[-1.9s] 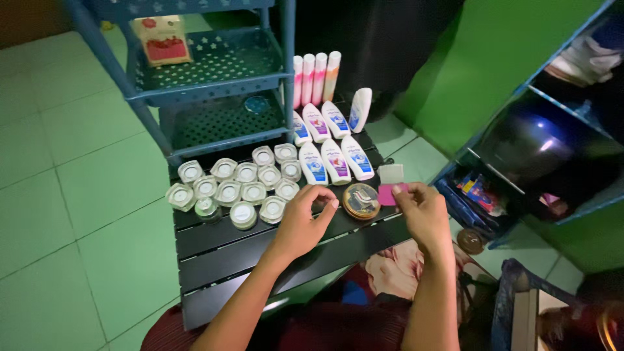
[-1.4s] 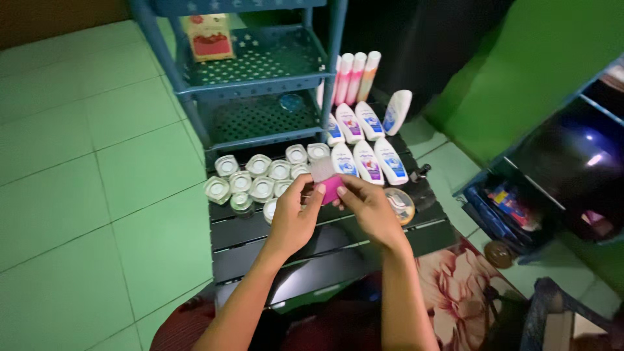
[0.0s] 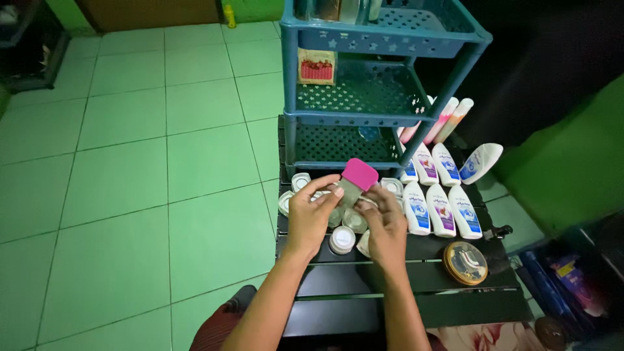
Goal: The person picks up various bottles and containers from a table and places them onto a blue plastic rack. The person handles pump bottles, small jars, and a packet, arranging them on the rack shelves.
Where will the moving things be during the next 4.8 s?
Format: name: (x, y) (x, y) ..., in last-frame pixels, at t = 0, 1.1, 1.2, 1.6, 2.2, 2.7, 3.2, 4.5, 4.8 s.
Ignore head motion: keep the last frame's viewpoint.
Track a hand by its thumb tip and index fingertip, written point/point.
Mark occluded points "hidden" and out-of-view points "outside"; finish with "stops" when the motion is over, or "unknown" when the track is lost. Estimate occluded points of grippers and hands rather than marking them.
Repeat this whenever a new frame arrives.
pink-handled fine-tooth comb: (355, 181) (341, 82) (336, 80) (324, 87) (317, 80) (316, 81) (317, 70) stops
left hand: (340, 191)/(340, 179) (276, 132)/(283, 131) (269, 117)/(274, 115) (286, 73)/(285, 66) (298, 72)/(282, 62) (306, 74)/(283, 62) (262, 104)/(259, 110) (454, 242)/(446, 240) (471, 251)/(462, 248)
right hand: (367, 203)/(371, 185) (372, 93)/(366, 79) (365, 89)/(360, 78) (347, 83)/(353, 72) (334, 78)/(334, 66) (331, 74)/(335, 71) (358, 89)/(360, 79) (520, 252)/(520, 254) (521, 263)/(524, 259)

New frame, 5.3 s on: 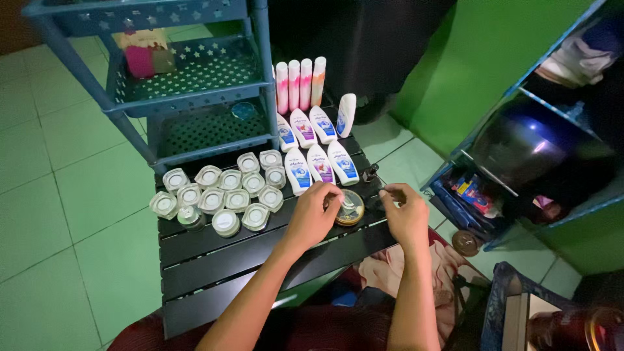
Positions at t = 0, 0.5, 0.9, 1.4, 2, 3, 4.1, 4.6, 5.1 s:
small black rectangular stick: (374, 204) (374, 204) (374, 204) hidden hidden hidden (381, 190) (322, 178) (284, 172)
left hand: (342, 198)/(338, 196) (343, 198)/(339, 195) (343, 196)/(338, 194) (340, 191)/(336, 191) (338, 191)/(333, 191) (336, 193)/(331, 192) (343, 196)/(339, 193) (317, 184)/(322, 183) (280, 180)/(283, 173)
right hand: (383, 193)/(388, 188) (371, 215)/(384, 188) (375, 190)/(387, 178) (368, 176)/(382, 165) (365, 169)/(374, 161) (363, 159)/(374, 154) (374, 204)/(396, 172) (320, 204)/(328, 161) (284, 195)/(290, 168)

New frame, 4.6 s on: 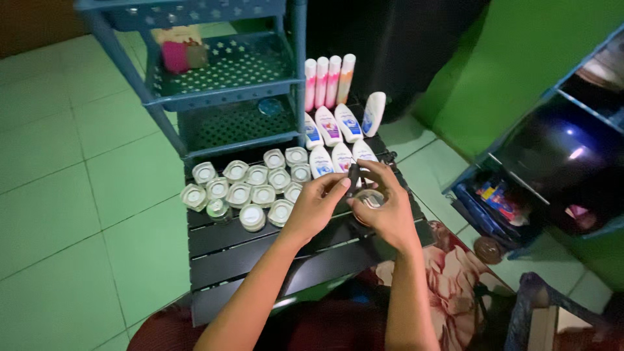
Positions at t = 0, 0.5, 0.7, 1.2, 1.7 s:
small black rectangular stick: (353, 178) (316, 171) (310, 171) (310, 166) (296, 161)
left hand: (348, 184)/(352, 183) (312, 179)/(315, 172) (308, 178)/(308, 170) (298, 172)/(301, 160) (285, 160)/(288, 152)
right hand: (351, 204)/(361, 162) (315, 193)/(323, 166) (311, 188)/(316, 165) (315, 176)/(318, 163) (306, 170)/(304, 159)

